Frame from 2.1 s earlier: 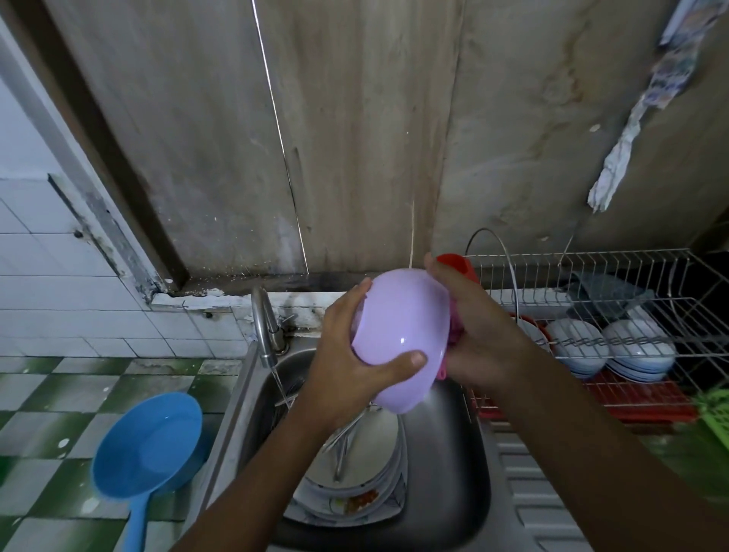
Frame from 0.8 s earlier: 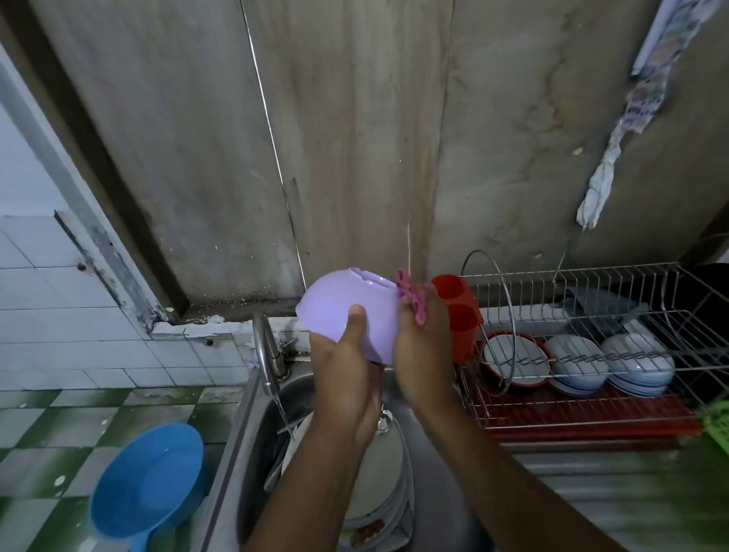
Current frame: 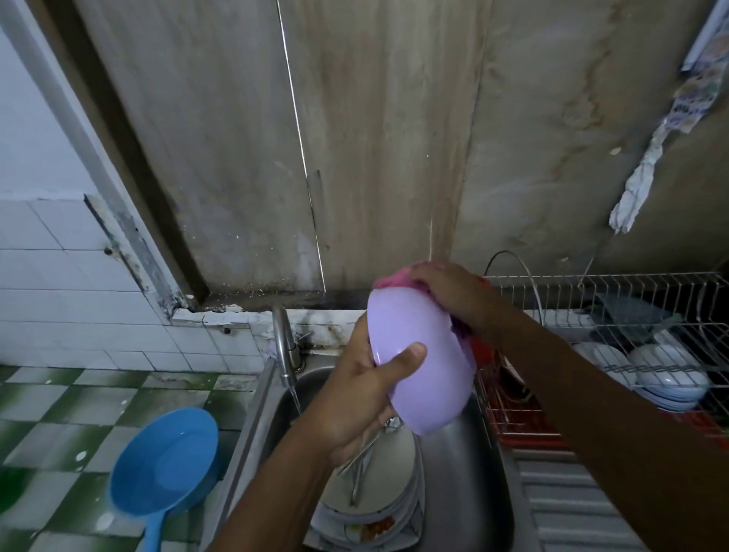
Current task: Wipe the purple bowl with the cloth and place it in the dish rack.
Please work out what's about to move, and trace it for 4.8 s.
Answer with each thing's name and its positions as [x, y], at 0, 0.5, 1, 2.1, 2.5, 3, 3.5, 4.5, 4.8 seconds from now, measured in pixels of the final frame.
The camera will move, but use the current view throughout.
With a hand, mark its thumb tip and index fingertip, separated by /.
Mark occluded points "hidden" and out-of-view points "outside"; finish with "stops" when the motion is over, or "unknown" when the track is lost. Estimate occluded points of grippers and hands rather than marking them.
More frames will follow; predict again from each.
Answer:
purple bowl: [421, 357] [415, 381] [407, 298] [374, 277] [403, 332] [385, 294] [538, 245] outside outside
pink cloth: [401, 280] [389, 296] [394, 302] [424, 266] [438, 274] [360, 264] [636, 262] hidden outside
left hand: [420, 350]/[411, 304] [418, 370]/[415, 322] [359, 280]/[409, 282] [354, 261]/[402, 259] [363, 300]/[389, 290] [334, 286]/[375, 262] [447, 253]/[482, 229] outside outside
right hand: [402, 278]/[388, 291] [394, 295]/[380, 290] [385, 341]/[380, 298] [417, 288]/[430, 251] [416, 271]/[406, 278] [357, 293]/[354, 277] [639, 261]/[635, 225] outside outside

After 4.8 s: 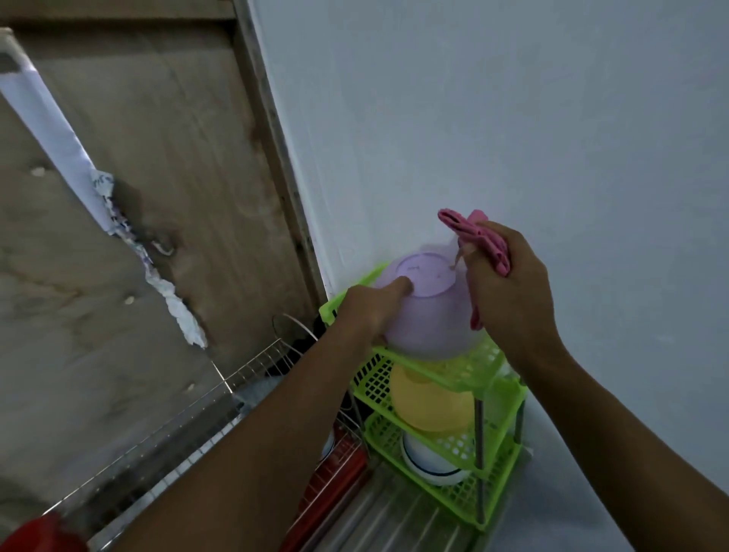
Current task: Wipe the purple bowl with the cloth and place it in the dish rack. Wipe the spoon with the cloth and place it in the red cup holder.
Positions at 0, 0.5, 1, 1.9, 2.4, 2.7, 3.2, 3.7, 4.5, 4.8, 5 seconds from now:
purple bowl: [428, 303] [411, 318] hidden hidden hidden hidden hidden hidden hidden hidden hidden
pink cloth: [476, 241] [262, 339] outside outside outside outside outside outside outside outside outside
left hand: [411, 280]/[390, 297] [241, 404]/[232, 370] outside outside outside outside outside outside outside outside outside
right hand: [470, 241]/[471, 220] [273, 315]/[247, 311] outside outside outside outside outside outside outside outside outside

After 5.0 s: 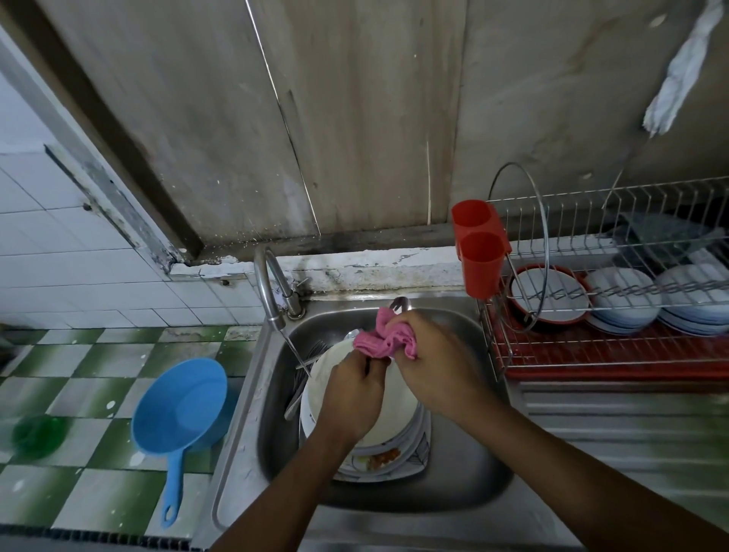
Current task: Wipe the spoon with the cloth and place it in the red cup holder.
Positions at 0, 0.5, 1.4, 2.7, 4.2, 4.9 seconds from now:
pink cloth: [386, 337] [389, 339] [377, 322] [421, 321] [418, 336] [401, 322]
metal spoon: [385, 330] [387, 330] [365, 317] [393, 333] [403, 322] [390, 343]
left hand: [379, 348]/[381, 374] [381, 344]/[383, 370] [363, 326]/[370, 348] [375, 350]/[391, 344] [387, 350]/[395, 365] [376, 350]/[389, 357]
right hand: [392, 347]/[382, 337] [397, 350]/[388, 342] [395, 351]/[371, 313] [424, 324]/[407, 311] [429, 368]/[410, 321] [416, 351]/[399, 302]

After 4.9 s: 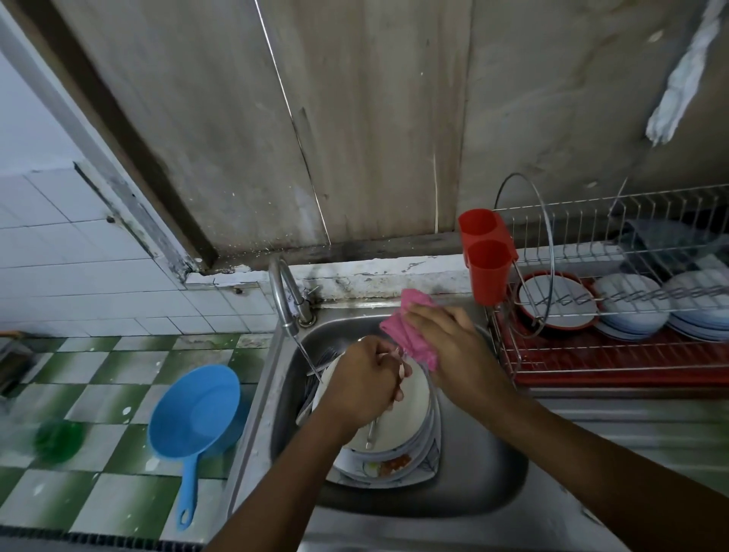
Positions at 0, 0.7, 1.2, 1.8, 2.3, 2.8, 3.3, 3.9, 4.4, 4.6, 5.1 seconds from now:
pink cloth: [411, 328] [426, 337] [439, 335] [406, 329] [420, 316] [430, 379] [414, 308] [401, 320] [411, 307] [417, 273] [384, 306]
metal spoon: [401, 348] [403, 320] [417, 343] [399, 349] [400, 348] [413, 301] [396, 329] [396, 318] [377, 338] [371, 336] [373, 325]
left hand: [387, 355]/[400, 362] [378, 349]/[378, 357] [406, 358]/[414, 368] [396, 345]/[403, 356] [396, 355]/[397, 370] [413, 314]/[422, 327] [394, 340]/[409, 353] [388, 343]/[392, 359] [374, 345]/[394, 354] [373, 342]/[379, 356] [376, 334]/[393, 347]
right hand: [426, 357]/[409, 309] [417, 334]/[412, 324] [430, 318]/[424, 314] [415, 352]/[397, 316] [415, 340]/[418, 301] [402, 370]/[394, 366] [423, 331]/[409, 294] [409, 326]/[405, 316] [422, 327]/[409, 296] [421, 273]/[412, 257] [398, 328]/[382, 298]

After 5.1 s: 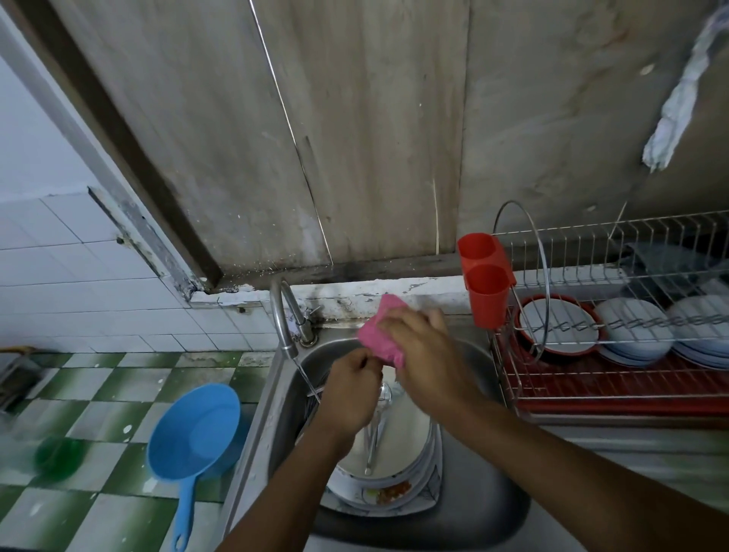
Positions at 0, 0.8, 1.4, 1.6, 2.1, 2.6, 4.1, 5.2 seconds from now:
pink cloth: [383, 330] [437, 342] [437, 354] [436, 345] [408, 355] [424, 367] [439, 365] [409, 346]
metal spoon: [374, 347] [420, 244] [464, 230] stops
metal spoon: hidden [366, 412] [366, 412] [366, 412] [366, 412] [366, 412] [367, 362] [403, 344]
left hand: [375, 359]/[391, 372] [427, 261]/[424, 259] [461, 223]/[458, 226] [436, 258]/[438, 258] [416, 369]/[398, 364] [360, 395]/[354, 409] [355, 381]/[354, 377] [392, 362]/[399, 387]
right hand: [396, 352]/[380, 322] [435, 345]/[428, 331] [428, 352]/[425, 341] [429, 342]/[420, 333] [395, 347]/[390, 350] [414, 364]/[417, 362] [428, 372]/[428, 357] [419, 370]/[403, 332]

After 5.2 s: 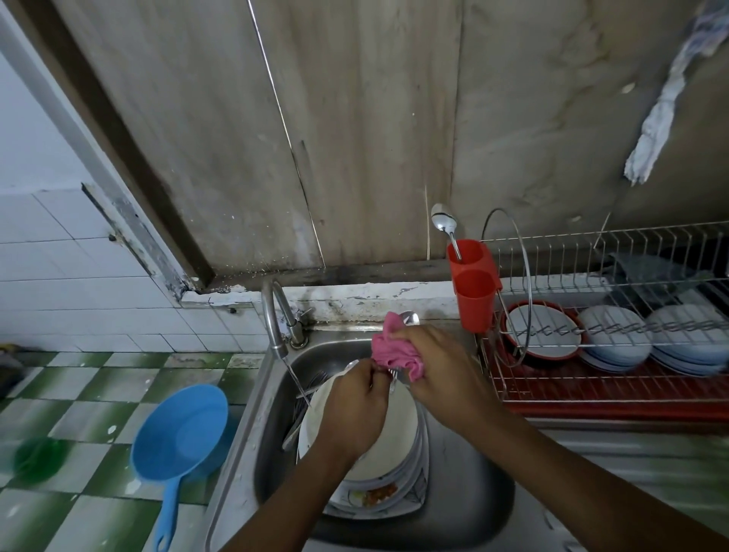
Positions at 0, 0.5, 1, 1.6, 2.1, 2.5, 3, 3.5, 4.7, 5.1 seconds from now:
pink cloth: [396, 347] [393, 329] [388, 320] [411, 275] [378, 317] [369, 326] [389, 315] [425, 330] [384, 325] [377, 332]
metal spoon: [391, 345] [387, 330] [378, 334] [356, 319] [366, 346] [358, 337] [365, 348] [376, 333] [370, 339] [359, 345]
left hand: [380, 363]/[386, 387] [378, 351]/[382, 374] [371, 344]/[374, 369] [338, 340]/[348, 355] [358, 346]/[361, 363] [355, 338]/[357, 359] [358, 354]/[367, 372] [356, 337]/[363, 328] [360, 343]/[372, 356] [353, 342]/[351, 344]
right hand: [406, 371]/[391, 333] [396, 340]/[394, 322] [398, 335]/[393, 316] [400, 267]/[395, 271] [392, 337]/[375, 308] [381, 347]/[363, 317] [393, 327]/[379, 309] [411, 327]/[416, 314] [395, 352]/[374, 317] [389, 361]/[368, 320]

